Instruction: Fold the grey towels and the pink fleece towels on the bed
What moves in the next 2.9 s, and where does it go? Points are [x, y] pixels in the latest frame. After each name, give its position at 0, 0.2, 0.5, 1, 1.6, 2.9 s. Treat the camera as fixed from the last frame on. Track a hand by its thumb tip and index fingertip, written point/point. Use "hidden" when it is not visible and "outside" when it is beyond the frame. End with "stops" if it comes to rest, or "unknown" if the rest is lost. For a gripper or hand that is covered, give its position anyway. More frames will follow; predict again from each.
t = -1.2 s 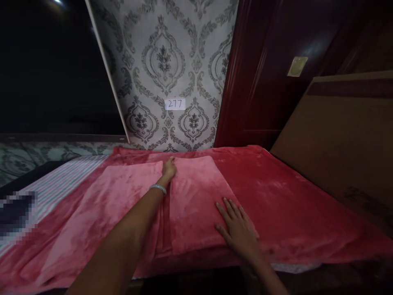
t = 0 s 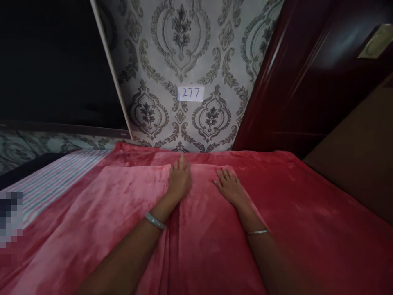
left hand: [188, 175]/[191, 164] [199, 184]/[192, 170] [200, 184]/[191, 170] [212, 196]/[203, 177] [214, 263]/[205, 217] [164, 218]/[164, 224]
right hand: [215, 180]/[218, 170] [215, 180]/[218, 170] [215, 179]/[219, 170] [228, 197]/[226, 182] [227, 233]/[225, 208] [221, 258]/[217, 228]

